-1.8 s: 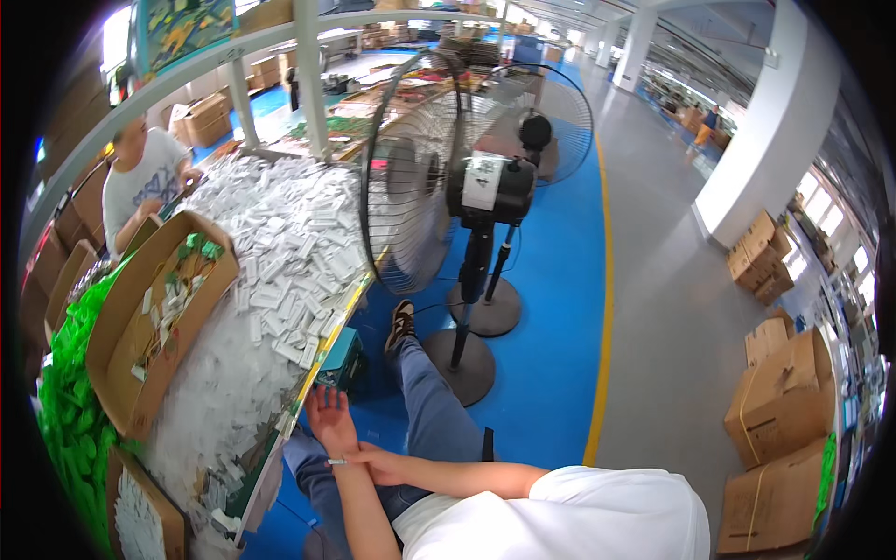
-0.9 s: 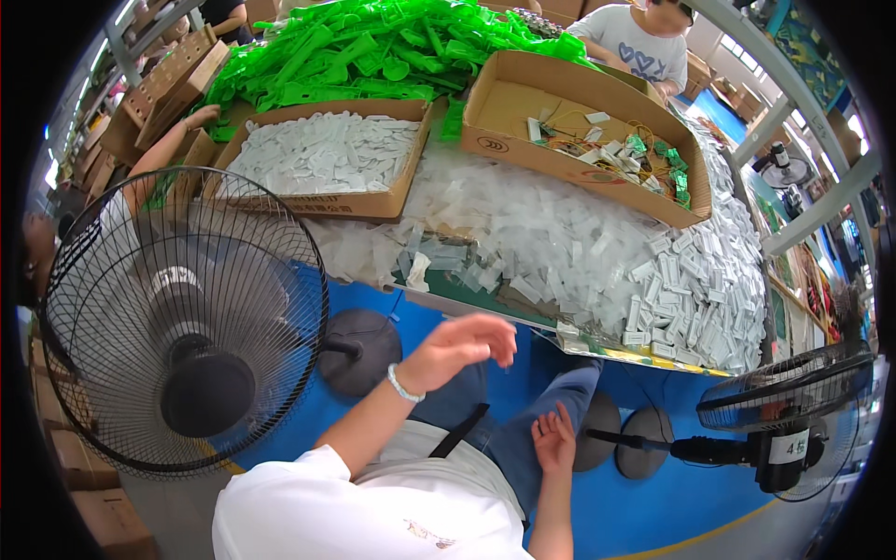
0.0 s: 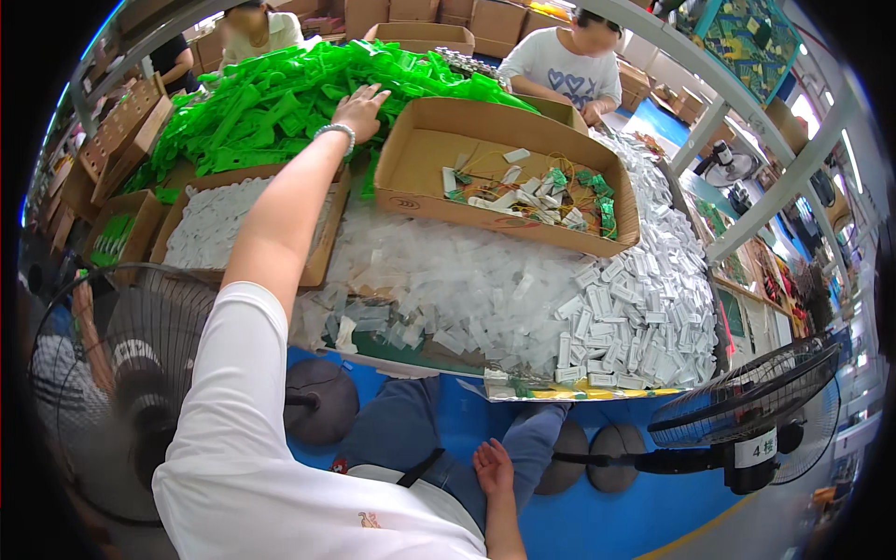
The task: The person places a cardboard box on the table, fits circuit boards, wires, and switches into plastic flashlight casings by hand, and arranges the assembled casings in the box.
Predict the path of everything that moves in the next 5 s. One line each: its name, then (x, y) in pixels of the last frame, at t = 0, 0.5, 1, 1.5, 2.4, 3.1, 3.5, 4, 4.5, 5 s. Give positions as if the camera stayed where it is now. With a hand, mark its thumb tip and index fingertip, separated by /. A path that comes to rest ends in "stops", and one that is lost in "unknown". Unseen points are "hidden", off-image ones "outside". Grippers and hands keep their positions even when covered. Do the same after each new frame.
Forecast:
shallow brown cardboard box: hidden hidden outside outside outside hidden (461, 18) (532, 239) (525, 303) (523, 310)
strip of clear tape: hidden hidden hidden hidden hidden hidden hidden (536, 254) (536, 254) (487, 279)
left hand: (370, 118)/(384, 92) (369, 114)/(369, 112) (403, 231)/(397, 197) (371, 308)/(367, 295) (148, 29)/(141, 20) outside (378, 204)/(350, 217) (431, 332)/(422, 327) (412, 374)/(411, 367) (432, 381)/(419, 378)
right hand: (493, 450)/(493, 441) (490, 450)/(489, 440) (496, 445)/(495, 437) (491, 438)/(482, 432) (483, 439)/(483, 430) (488, 433)/(487, 425) (490, 444)/(491, 436) (493, 445)/(492, 437) (500, 462)/(498, 448) (486, 299)/(495, 257)

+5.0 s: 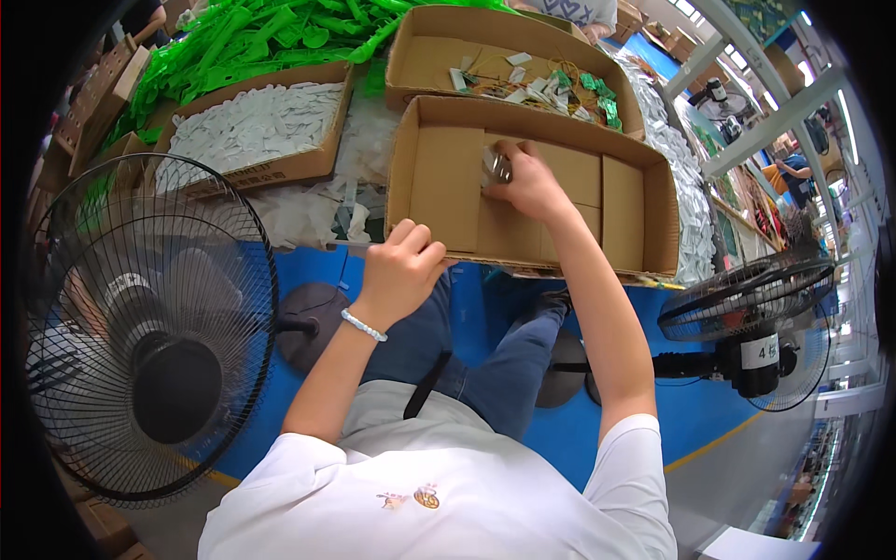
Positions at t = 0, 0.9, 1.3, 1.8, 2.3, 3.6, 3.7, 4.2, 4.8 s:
strip of clear tape: (497, 164) (543, 206) (588, 179) (515, 246) (479, 279) hidden hidden hidden hidden
small translucent plastic pieces: (499, 186) (499, 186) (499, 186) (499, 186) (499, 186) (499, 186) (499, 186) (486, 188) (551, 147)
left hand: (448, 263)/(435, 260) (447, 267)/(437, 264) (445, 265)/(435, 257) (442, 265)/(446, 241) (484, 291)/(498, 267) (444, 259)/(458, 247) (444, 246)/(457, 234) (447, 242)/(453, 226) (444, 241)/(451, 225)
right hand: (496, 184)/(504, 144) (533, 175)/(533, 162) (581, 180)/(561, 190) (542, 277)/(553, 309) (504, 327)/(509, 355) (551, 312)/(560, 293) (545, 294)/(553, 275) (498, 203)/(503, 197) (561, 163)/(557, 159)

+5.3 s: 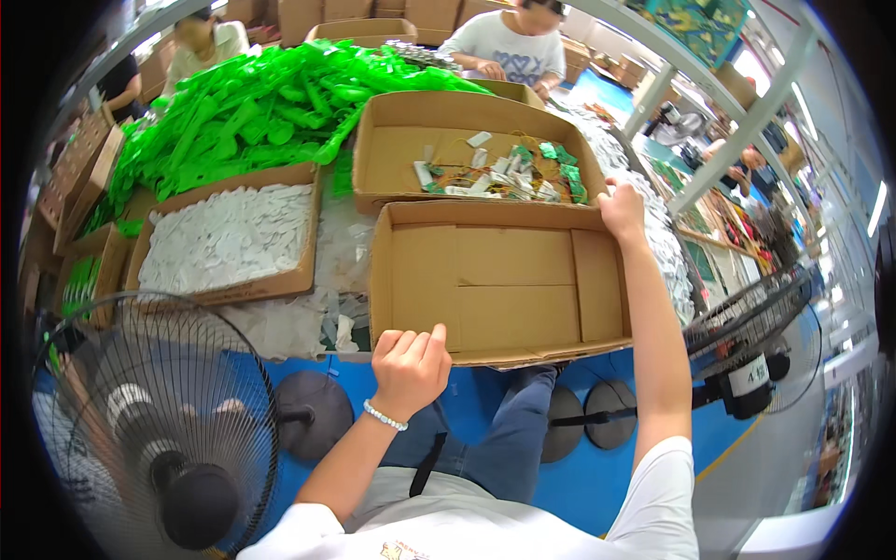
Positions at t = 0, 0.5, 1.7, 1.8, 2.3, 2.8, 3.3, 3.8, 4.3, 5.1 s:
green plastic flashlight casing: hidden hidden (471, 140) (487, 154) (567, 192) (528, 200) (505, 194) (504, 199) (511, 201) (500, 190)
circuit board with wires and white module: hidden hidden hidden hidden hidden (449, 163) (580, 73) (538, 185) (537, 192) (537, 192)
left hand: (440, 344)/(443, 327) (432, 309)/(440, 299) (437, 75)/(456, 74) (464, 88)/(490, 92) (578, 207)/(580, 164) (575, 209)/(583, 159) (525, 167)/(514, 137) (507, 151)/(509, 141) (538, 199)/(532, 154) (536, 174)/(519, 140)
right hand: (604, 195)/(608, 181) (528, 176)/(529, 172) (526, 177)/(529, 183) (526, 179)/(529, 184) (527, 178)/(520, 165) (451, 177)/(437, 158) (593, 80)/(588, 72) (552, 177)/(549, 169) (550, 193)/(544, 187) (552, 195)/(547, 188)

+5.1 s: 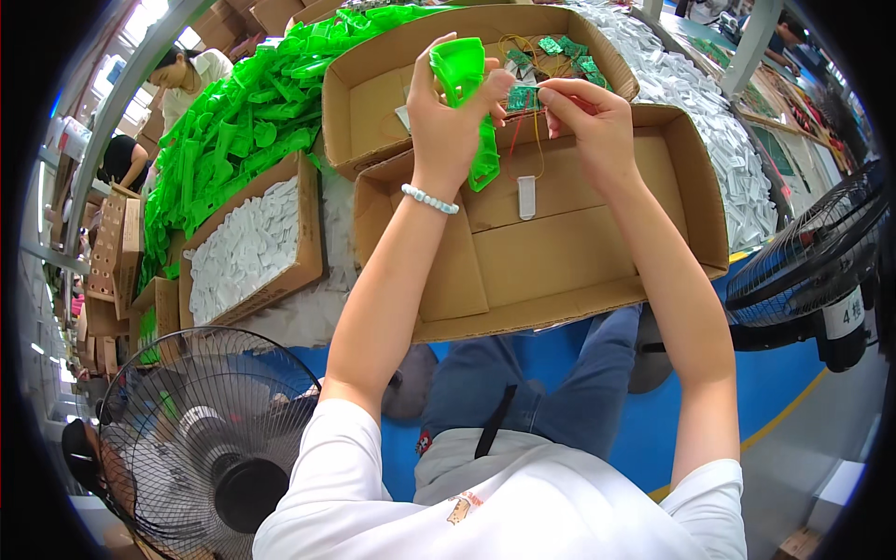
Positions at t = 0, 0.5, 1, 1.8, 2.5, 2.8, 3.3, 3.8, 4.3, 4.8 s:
green plastic flashlight casing: (468, 112) (445, 105) (423, 94) (520, 108) (506, 81) (513, 79) (516, 81) stops
circuit board with wires and white module: (522, 98) (486, 135) (493, 163) (580, 65) (519, 114) (518, 120) (515, 119) (521, 118) (520, 115) (516, 110)
left hand: (501, 77)/(468, 46) (390, 53)/(431, 44) (350, 61)/(359, 48) (475, 95)/(503, 71) (493, 86)/(487, 45) (500, 94)/(491, 48) (491, 92)/(487, 50) (506, 109)/(514, 77) (499, 107)/(514, 83) (497, 101)/(512, 80)
right hand: (541, 95)/(535, 89) (503, 125)/(501, 126) (508, 139)/(501, 143) (597, 68)/(588, 61) (541, 103)/(533, 94) (544, 109)/(537, 98) stops

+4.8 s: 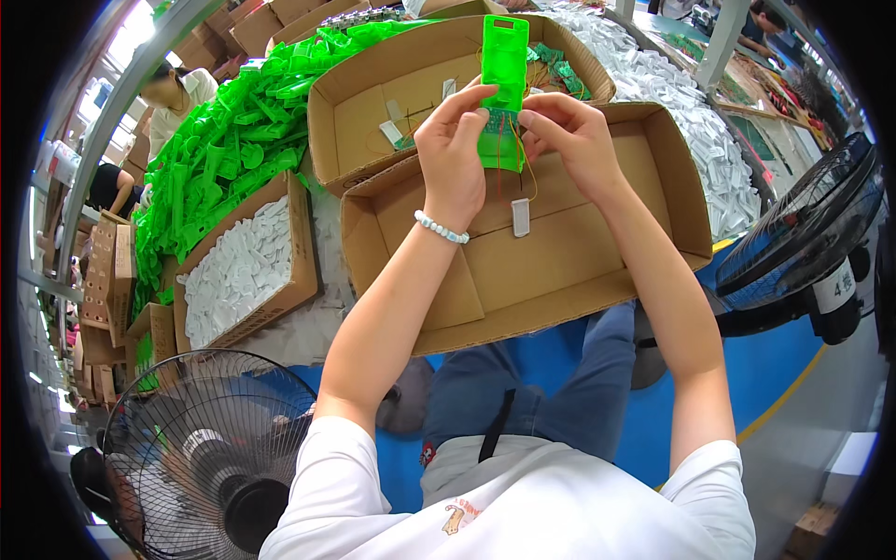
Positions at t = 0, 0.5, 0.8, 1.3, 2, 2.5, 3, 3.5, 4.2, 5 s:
green plastic flashlight casing: (503, 92) (509, 94) (505, 97) (512, 96) (531, 89) (502, 199) (538, 240) (580, 306) (592, 395) (556, 366)
circuit board with wires and white module: (500, 120) (506, 124) (501, 125) (508, 127) (520, 124) (524, 240) (548, 290) (565, 376) (559, 443) (541, 408)
left hand: (481, 113)/(494, 91) (485, 114)/(500, 93) (484, 116)/(498, 93) (490, 116)/(506, 93) (489, 105)/(519, 84) (510, 243)/(451, 137) (546, 286)/(502, 181) (568, 332)/(583, 278) (550, 401)/(596, 370) (532, 381)/(537, 369)
right hand: (524, 117)/(518, 110) (530, 118)/(516, 113) (525, 119)/(514, 116) (529, 119)/(518, 116) (549, 125)/(527, 117) (541, 361)/(534, 331) (584, 423)/(588, 400) (639, 392)/(674, 392) (627, 344)/(633, 321) (566, 384)/(558, 350)

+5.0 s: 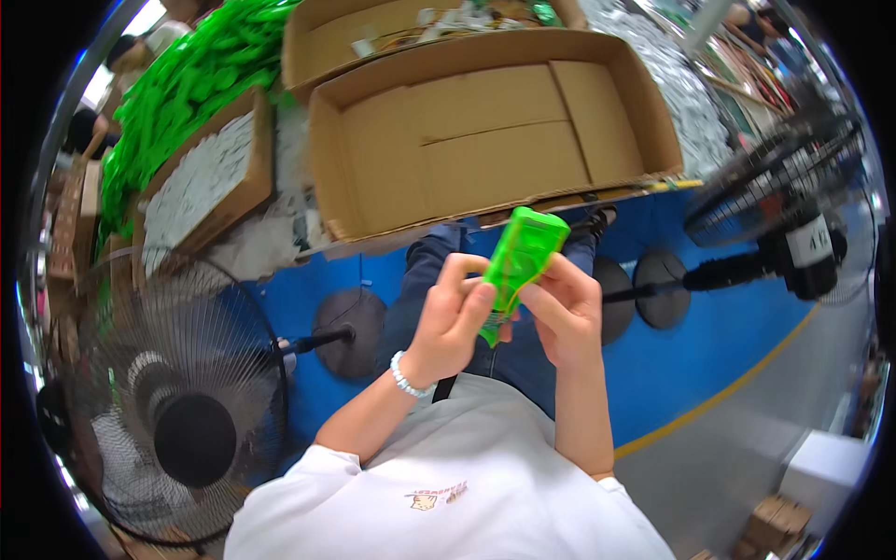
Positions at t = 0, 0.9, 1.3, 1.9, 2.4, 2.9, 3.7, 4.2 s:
green plastic flashlight casing: (515, 269) (426, 330) (363, 349) (384, 299) (524, 283) (540, 292) (497, 274) (491, 264)
circuit board with wires and white module: (497, 315) (434, 352) (375, 356) (405, 320) (533, 313) hidden hidden (496, 301)
white oval plastic switch: hidden hidden hidden (433, 166) (547, 327) (552, 322) (511, 307) (479, 292)
left hand: (488, 283)/(495, 274) (417, 350)/(431, 317) (373, 370)/(375, 331) (365, 303)/(404, 259) (509, 251)/(543, 254) (541, 279)/(544, 274) (493, 263)/(509, 248) (456, 246)/(509, 241)
right hand: (525, 286)/(517, 251) (235, 162)/(238, 147) (257, 162)/(260, 150) (453, 161)/(434, 136) (560, 321)/(558, 303) (560, 316)/(565, 287) (513, 296)/(515, 283) (499, 317)/(503, 288)

